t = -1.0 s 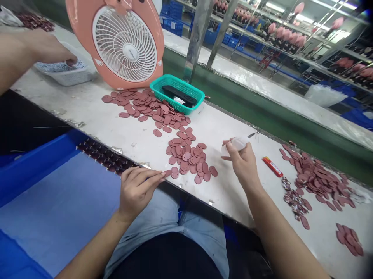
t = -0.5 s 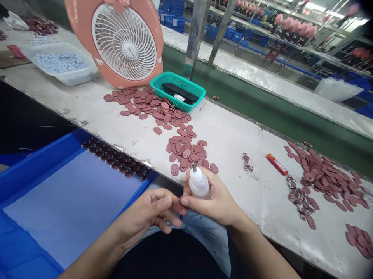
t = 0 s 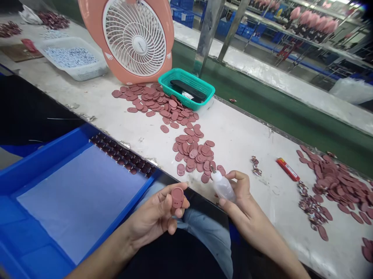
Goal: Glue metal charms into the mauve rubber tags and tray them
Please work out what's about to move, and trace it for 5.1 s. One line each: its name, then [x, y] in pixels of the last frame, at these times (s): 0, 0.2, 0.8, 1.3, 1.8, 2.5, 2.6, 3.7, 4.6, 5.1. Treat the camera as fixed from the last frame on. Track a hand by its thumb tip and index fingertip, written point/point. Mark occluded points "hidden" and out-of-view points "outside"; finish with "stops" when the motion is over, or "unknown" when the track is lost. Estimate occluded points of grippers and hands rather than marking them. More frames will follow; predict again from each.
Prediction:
translucent glue bottle: [223, 188] [250, 199] [253, 227] [249, 228] [250, 227] [250, 225] [250, 225] [232, 145] [233, 149] [233, 149]
mauve oval rubber tag: [177, 198] [175, 192] [183, 198] [183, 198] [183, 199] [183, 200] [183, 201] hidden hidden [190, 207]
shiny metal charm: hidden hidden hidden hidden hidden hidden hidden hidden [312, 130] [207, 202]
left hand: [171, 196]/[184, 188] [172, 192]/[180, 182] [186, 205]/[185, 189] stops
right hand: [221, 194]/[223, 177] [240, 203]/[238, 182] [254, 247]/[237, 206] [239, 244]/[232, 207] [243, 244]/[232, 208] [236, 236]/[231, 201] [238, 234]/[233, 201] [234, 151]/[238, 137] [314, 125]/[308, 126] [204, 213]/[206, 203]

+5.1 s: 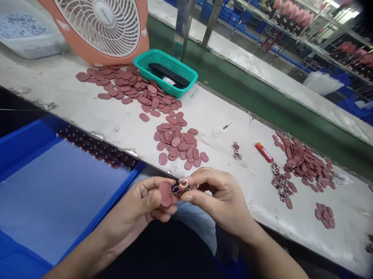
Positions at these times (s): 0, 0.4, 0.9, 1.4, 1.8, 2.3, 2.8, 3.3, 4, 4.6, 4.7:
mauve oval rubber tag: [166, 194] [166, 193] [165, 193] [165, 193] [164, 194] [161, 194] [159, 194] [157, 181] [127, 172] [108, 172] [110, 171]
shiny metal charm: [181, 186] [173, 189] [171, 192] [169, 197] [167, 195] [163, 193] [162, 197] [161, 184] [119, 179] [115, 171] [117, 170]
left hand: [167, 194]/[172, 191] [165, 193]/[172, 190] [163, 193]/[172, 190] [163, 196]/[171, 190] [162, 192]/[170, 194] [159, 191]/[169, 192] [160, 194]/[167, 192] [143, 182]/[165, 179] [125, 179]/[124, 183] [118, 170]/[115, 172] [119, 170]/[116, 172]
right hand: [178, 198]/[180, 187] [169, 201]/[171, 192] [169, 202]/[170, 196] [166, 205]/[165, 201] [165, 205]/[167, 198] [168, 204]/[164, 195] [163, 206]/[163, 203] [162, 190]/[159, 185] [124, 185]/[122, 181] [162, 185]/[155, 180] [169, 181]/[161, 177]

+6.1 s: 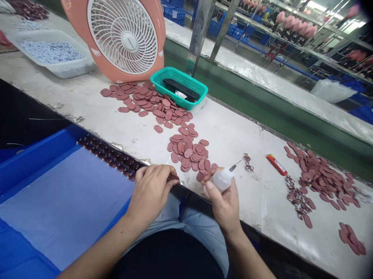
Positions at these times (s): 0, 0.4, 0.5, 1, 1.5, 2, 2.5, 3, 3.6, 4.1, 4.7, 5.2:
translucent glue bottle: [219, 181] [203, 196] [200, 197] [194, 210] [213, 199] [215, 196] [219, 223] [210, 200] [218, 192] [271, 205] [245, 235] [242, 233]
mauve oval rubber tag: [174, 177] [183, 199] [185, 203] [186, 203] [188, 202] [189, 202] [182, 193] [193, 211] [178, 214] [172, 195] [179, 199] [178, 200]
left hand: [175, 180]/[176, 181] [184, 208]/[184, 194] [184, 206]/[183, 202] [181, 213]/[183, 218] [199, 234]/[211, 234] [192, 199]/[185, 195] [182, 191]/[183, 189] [192, 219]/[192, 199] [177, 208]/[188, 210] [167, 191]/[177, 184] [180, 203]/[183, 190] [179, 204]/[182, 191]
right hand: [206, 179]/[210, 175] [188, 197]/[194, 187] [192, 195]/[194, 186] [188, 203]/[185, 205] [203, 190]/[202, 194] [194, 198]/[206, 189] [196, 209]/[211, 202] [196, 206]/[197, 193] [209, 194]/[210, 182] [268, 212]/[259, 182] [241, 251]/[230, 210] [236, 243]/[225, 208]

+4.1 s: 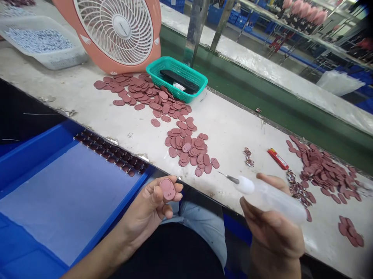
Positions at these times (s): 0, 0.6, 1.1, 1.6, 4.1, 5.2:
translucent glue bottle: [271, 200] [242, 230] [240, 228] [239, 226] [230, 139] [230, 139]
mauve oval rubber tag: [167, 190] [174, 194] [173, 195] [171, 196] [170, 185] [185, 197]
shiny metal charm: [249, 163] [249, 163] [249, 163] [249, 163] [259, 158] [193, 193]
left hand: [161, 186]/[173, 179] [174, 199]/[178, 185] [173, 199]/[178, 186] [171, 200]/[177, 186] [174, 181]/[170, 173] [186, 188]/[188, 198]
right hand: [267, 207]/[259, 176] [238, 248]/[228, 205] [233, 239]/[222, 203] [235, 234]/[224, 201] [254, 156]/[253, 158] [193, 201]/[189, 195]

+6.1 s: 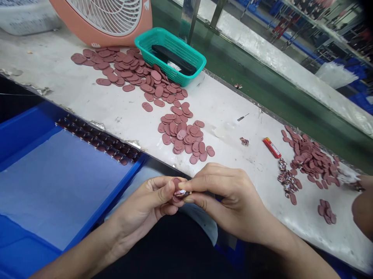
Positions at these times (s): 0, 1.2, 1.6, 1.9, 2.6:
mauve oval rubber tag: [177, 188] [172, 184] [171, 181] [170, 181] [172, 167]
shiny metal charm: [182, 193] [177, 190] [175, 187] [173, 187] [176, 173]
left hand: [181, 185]/[184, 190] [180, 185]/[178, 183] [175, 183]/[176, 180] [173, 183]/[172, 178] [157, 172]/[167, 167]
right hand: [185, 198]/[179, 197] [181, 195]/[177, 196] [179, 192]/[179, 198] [177, 193]/[175, 196] [182, 178]/[176, 172]

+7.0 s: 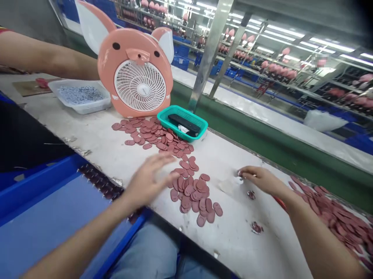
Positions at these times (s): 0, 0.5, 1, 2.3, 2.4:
translucent glue bottle: [229, 184] [229, 184] [229, 184] [217, 262] [213, 255]
shiny metal charm: [240, 174] [245, 194] stops
heap of mauve rubber tags: [154, 136] [156, 138] [165, 162] [168, 171] [168, 171]
left hand: [176, 172]/[177, 159] [152, 132]/[146, 124] [164, 158]/[164, 148] outside outside/[197, 275]
right hand: [244, 172]/[240, 174] [174, 154]/[176, 143] [165, 164]/[168, 156] [204, 264]/[205, 244] [197, 261]/[201, 239]

